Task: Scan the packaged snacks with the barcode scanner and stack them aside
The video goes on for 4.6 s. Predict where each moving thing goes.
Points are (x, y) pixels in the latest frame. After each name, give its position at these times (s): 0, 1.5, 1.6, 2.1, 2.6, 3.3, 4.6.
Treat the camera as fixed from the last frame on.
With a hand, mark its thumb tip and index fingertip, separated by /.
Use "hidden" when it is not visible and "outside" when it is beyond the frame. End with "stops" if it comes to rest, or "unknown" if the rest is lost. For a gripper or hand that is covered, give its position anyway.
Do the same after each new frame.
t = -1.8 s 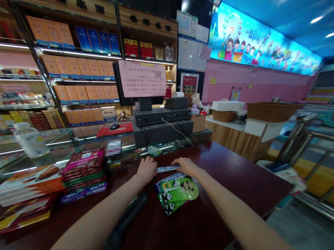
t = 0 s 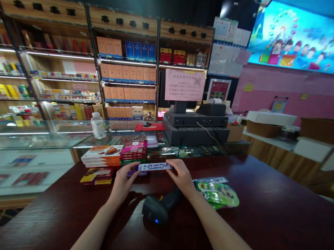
slim blue and white snack packet: (154, 167) (153, 169) (154, 170) (153, 171) (153, 172) (138, 166) (135, 165)
black handheld barcode scanner: (161, 206) (161, 206) (161, 206) (161, 206) (161, 206) (162, 206) (162, 183)
left hand: (138, 171)/(139, 164) (138, 171)/(139, 163) (139, 171)/(140, 163) (140, 176)/(141, 167) (139, 176)/(143, 167) (126, 170)/(129, 163) (123, 170)/(125, 162)
right hand: (168, 169)/(165, 161) (168, 168)/(168, 164) (168, 167)/(168, 164) (166, 168)/(167, 165) (166, 170)/(165, 163) (177, 200)/(162, 190) (171, 191)/(162, 170)

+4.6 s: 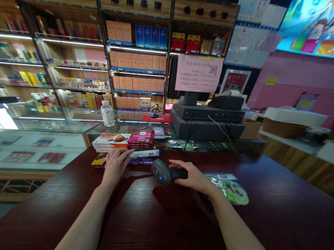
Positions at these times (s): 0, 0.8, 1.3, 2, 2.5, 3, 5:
slim blue and white snack packet: (142, 153) (143, 154) (143, 153) (149, 157) (156, 162) (154, 161) (130, 173)
black handheld barcode scanner: (168, 174) (169, 173) (164, 186) (166, 193) stops
left hand: (130, 157)/(133, 150) (129, 157)/(132, 151) (130, 157)/(133, 150) (137, 160)/(140, 153) (142, 164)/(146, 157) (141, 161)/(143, 154) (126, 183)/(138, 174)
right hand: (176, 182)/(169, 161) (178, 181)/(170, 160) (175, 194)/(164, 170) (176, 170)/(171, 161) (174, 166)/(169, 162) (171, 164)/(169, 164) (150, 169)/(147, 173)

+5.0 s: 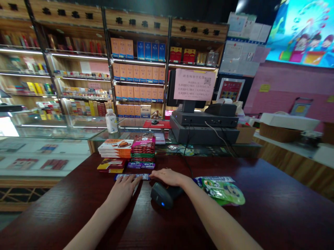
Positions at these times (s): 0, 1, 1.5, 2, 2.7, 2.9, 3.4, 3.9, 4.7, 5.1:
slim blue and white snack packet: (134, 177) (114, 176) (111, 176) stops
slim blue and white snack packet: (214, 179) (214, 179) (214, 179) (214, 179) (214, 179) (214, 179) (219, 177) (219, 175) (190, 161) (174, 159)
left hand: (130, 186)/(141, 178) (109, 188)/(122, 175) (116, 181)/(128, 171) (149, 169)/(157, 164) (191, 172)/(192, 170) (198, 178)/(198, 174) (200, 183)/(202, 178) (200, 176)/(200, 175) (171, 157)/(172, 156) (157, 157)/(157, 156)
right hand: (153, 172)/(150, 177) (155, 171)/(151, 176) (165, 167)/(161, 169) (187, 166)/(182, 166) (213, 170)/(208, 168) (221, 174)/(214, 171) (235, 183)/(222, 175) (230, 177)/(223, 172) (200, 165)/(195, 159) (185, 165)/(179, 156)

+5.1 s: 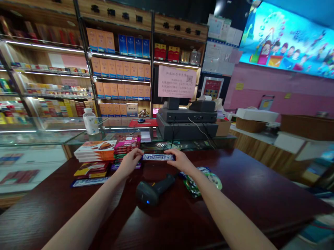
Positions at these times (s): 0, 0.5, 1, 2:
slim blue and white snack packet: (158, 157) (144, 161) stops
left hand: (141, 156)/(142, 156) (129, 159)/(130, 160) (131, 169)/(131, 161) (128, 165)/(130, 162)
right hand: (169, 161)/(164, 153) (161, 164)/(155, 156) (160, 165)/(155, 158) (158, 163)/(156, 161)

